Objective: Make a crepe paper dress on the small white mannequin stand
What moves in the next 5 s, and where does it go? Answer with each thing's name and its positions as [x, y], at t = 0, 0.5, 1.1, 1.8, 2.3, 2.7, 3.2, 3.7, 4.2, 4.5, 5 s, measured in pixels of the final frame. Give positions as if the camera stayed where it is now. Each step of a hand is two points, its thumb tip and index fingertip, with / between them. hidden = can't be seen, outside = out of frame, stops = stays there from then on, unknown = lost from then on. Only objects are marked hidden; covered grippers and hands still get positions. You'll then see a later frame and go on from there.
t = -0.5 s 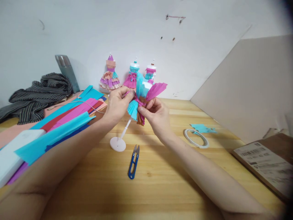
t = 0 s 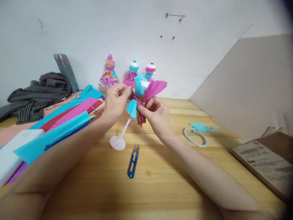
white mannequin stand with blue, pink and brown paper dress: [139, 103] [145, 101] [149, 99] [142, 101] [143, 100] [143, 101] [143, 100] [143, 100] [141, 102] [140, 102] [144, 99]
left hand: [133, 87]/[131, 96] [140, 110]/[133, 115] [150, 120]/[147, 124] [145, 104]/[143, 105] [140, 97]/[135, 101] [141, 100]/[138, 99] [140, 98]/[135, 105] [134, 97]/[129, 104] [138, 98]/[136, 99] [133, 98]/[128, 100] [139, 98]/[138, 107]
right hand: [138, 106]/[149, 109] [143, 103]/[153, 105] [149, 99]/[159, 102] [141, 104]/[152, 104] [143, 103]/[152, 104] [143, 104]/[153, 104] [143, 103]/[153, 104] [143, 104]/[153, 105] [141, 105]/[151, 106] stops

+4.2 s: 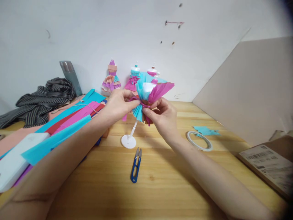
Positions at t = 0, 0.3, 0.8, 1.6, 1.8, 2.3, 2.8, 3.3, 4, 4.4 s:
white mannequin stand with blue, pink and brown paper dress: [143, 106] [143, 106] [146, 103] [155, 97] [155, 98] [145, 105] [139, 103] [138, 102] [127, 91] [131, 95]
left hand: [140, 102]/[138, 103] [135, 102]/[131, 104] [141, 102]/[140, 111] [152, 117]/[151, 116] [161, 131]/[150, 131] [147, 104]/[143, 105] [142, 101]/[141, 99] [141, 99]/[139, 98] [129, 88]/[127, 89] [133, 91]/[131, 90]
right hand: [144, 109]/[153, 110] [142, 110]/[152, 111] [143, 109]/[153, 111] [153, 100]/[163, 103] [154, 99]/[164, 103] [143, 110]/[154, 110] [150, 103]/[154, 107] [139, 118]/[143, 120] [133, 116]/[138, 120] [145, 106]/[140, 112]

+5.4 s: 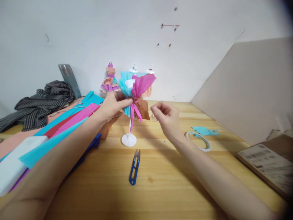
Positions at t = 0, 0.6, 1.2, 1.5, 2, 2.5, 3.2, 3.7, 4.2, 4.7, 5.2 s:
white mannequin stand with blue, pink and brown paper dress: [133, 103] [136, 111] [132, 108] [131, 108] [133, 108] [138, 110] [141, 111] stops
left hand: [135, 101]/[136, 98] [133, 106]/[137, 101] [129, 103]/[129, 100] [128, 103]/[129, 101] [130, 101]/[133, 103] [135, 102]/[137, 102] [138, 104]/[140, 102] [140, 105]/[142, 102] [139, 107]/[141, 103] stops
right hand: [149, 107]/[151, 111] [145, 118]/[147, 117] [149, 110]/[149, 126] [142, 115]/[136, 116] [143, 113]/[138, 114] [137, 115]/[135, 114] [143, 115]/[141, 109] [147, 112]/[142, 114] [145, 118]/[149, 125] [143, 118]/[146, 124] [145, 127]/[144, 127]

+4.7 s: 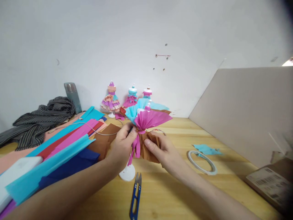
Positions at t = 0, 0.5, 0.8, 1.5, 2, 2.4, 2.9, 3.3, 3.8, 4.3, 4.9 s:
white mannequin stand with blue, pink and brown paper dress: [141, 133] [142, 133] [141, 134] [137, 130] [142, 132] [142, 133] stops
left hand: [138, 126]/[141, 122] [138, 127]/[142, 123] [146, 135]/[144, 126] unknown
right hand: [144, 140]/[147, 146] [146, 148]/[144, 148] [146, 148]/[145, 148] [145, 135]/[146, 141] [145, 139]/[148, 138] [143, 142]/[148, 142] [145, 139]/[150, 142] [145, 140]/[151, 145] [143, 139]/[150, 144] [140, 142]/[147, 147] [142, 145]/[147, 149]

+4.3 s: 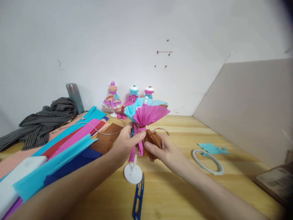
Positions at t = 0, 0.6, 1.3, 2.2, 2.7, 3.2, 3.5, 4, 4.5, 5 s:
white mannequin stand with blue, pink and brown paper dress: [141, 132] [141, 133] [135, 135] [140, 152] [141, 172] [144, 161] [143, 162] stops
blue thread snips: [139, 197] [139, 197] [139, 197] outside outside stops
right hand: [142, 142]/[149, 146] [144, 144]/[149, 149] [142, 148]/[141, 145] [153, 165]/[153, 163] [157, 177]/[152, 177] [157, 165]/[156, 164] [156, 161]/[157, 164] [153, 168]/[147, 152] [152, 170]/[153, 169] [156, 167]/[160, 170]

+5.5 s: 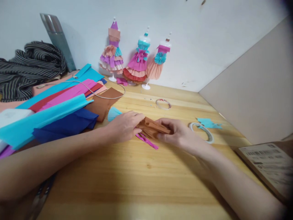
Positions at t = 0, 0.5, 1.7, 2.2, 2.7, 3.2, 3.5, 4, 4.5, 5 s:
left hand: [139, 129]/[140, 126] [142, 125]/[153, 116] [143, 127]/[141, 131] [143, 126]/[140, 132] [143, 127]/[140, 132] [143, 126]/[141, 130] stops
right hand: [155, 137]/[153, 132] [152, 129]/[159, 134] [153, 132]/[153, 133] [159, 132]/[165, 135] [158, 124]/[162, 126] [157, 127]/[159, 127] [158, 131]/[158, 130] [156, 131]/[157, 133] [155, 132]/[158, 133] [156, 132]/[157, 131]

